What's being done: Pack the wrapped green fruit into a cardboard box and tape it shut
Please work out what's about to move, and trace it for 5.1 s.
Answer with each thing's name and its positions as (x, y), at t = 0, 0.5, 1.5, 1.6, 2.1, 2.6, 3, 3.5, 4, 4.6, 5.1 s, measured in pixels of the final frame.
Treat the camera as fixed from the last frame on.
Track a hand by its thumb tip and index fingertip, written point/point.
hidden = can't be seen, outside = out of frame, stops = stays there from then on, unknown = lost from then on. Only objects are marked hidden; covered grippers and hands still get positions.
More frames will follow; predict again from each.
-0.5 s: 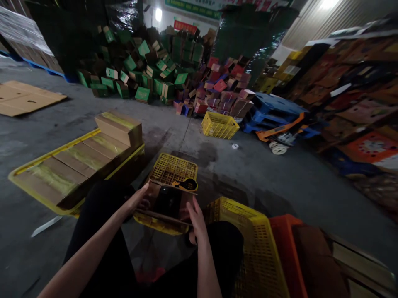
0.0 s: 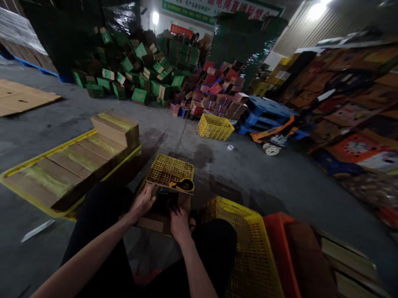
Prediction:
left hand: (154, 196)/(155, 181) (162, 189)/(161, 178) (140, 182)/(140, 168) (138, 182)/(141, 171) (149, 189)/(155, 178) (156, 184)/(157, 177) (154, 182)/(157, 178) (152, 185)/(153, 176) (152, 205)/(149, 188) (150, 201)/(149, 187) (158, 214)/(161, 201)
right hand: (173, 218)/(168, 208) (163, 218)/(166, 208) (181, 213)/(193, 203) (181, 212)/(192, 202) (177, 207)/(192, 197) (179, 206)/(192, 198) (180, 206)/(192, 198) (181, 206)/(192, 197) (178, 209)/(185, 191) (177, 207)/(182, 194) (172, 204)/(177, 194)

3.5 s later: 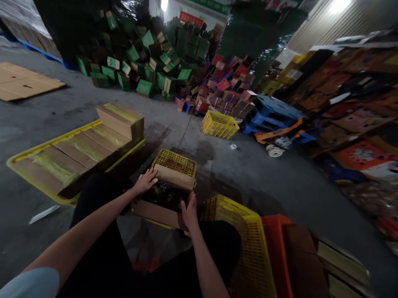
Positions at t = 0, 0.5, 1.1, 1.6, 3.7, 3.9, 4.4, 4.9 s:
left hand: (156, 179)/(157, 171) (156, 199)/(152, 182) (154, 195)/(153, 181) (161, 208)/(164, 196) (158, 194)/(163, 182) (158, 193)/(162, 183) (158, 193)/(162, 183) (157, 193)/(161, 179)
right hand: (184, 202)/(195, 194) (180, 204)/(188, 188) (180, 203)/(185, 191) (175, 200)/(180, 190) (178, 205)/(175, 196) (178, 204)/(175, 196) (174, 204)/(171, 197) (174, 198)/(170, 196)

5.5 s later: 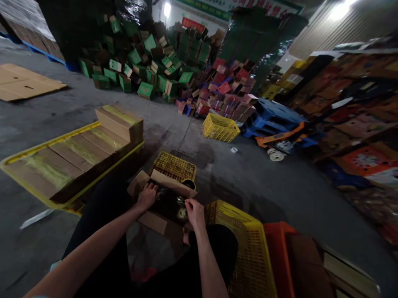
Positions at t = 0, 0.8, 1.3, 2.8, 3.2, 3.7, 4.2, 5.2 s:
left hand: (158, 192)/(157, 189) (166, 200)/(170, 197) (162, 185)/(161, 193) (166, 193)/(167, 194) (153, 205)/(156, 202) (157, 195)/(157, 195) (156, 184)/(156, 187) (156, 201)/(158, 200)
right hand: (187, 202)/(184, 202) (178, 202)/(173, 197) (178, 203)/(175, 192) (172, 206)/(172, 195) (186, 201)/(184, 200) (184, 202)/(181, 193) (169, 208)/(167, 207) (182, 200)/(181, 196)

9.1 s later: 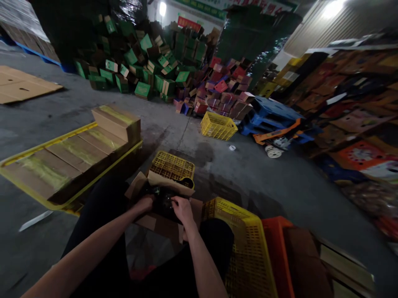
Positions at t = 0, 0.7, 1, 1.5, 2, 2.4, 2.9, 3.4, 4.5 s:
right hand: (174, 201)/(170, 198) (179, 196)/(176, 195) (175, 198)/(171, 196) (181, 195)/(178, 191) (174, 204)/(172, 198) (178, 206)/(176, 203) (175, 207)/(173, 198) unknown

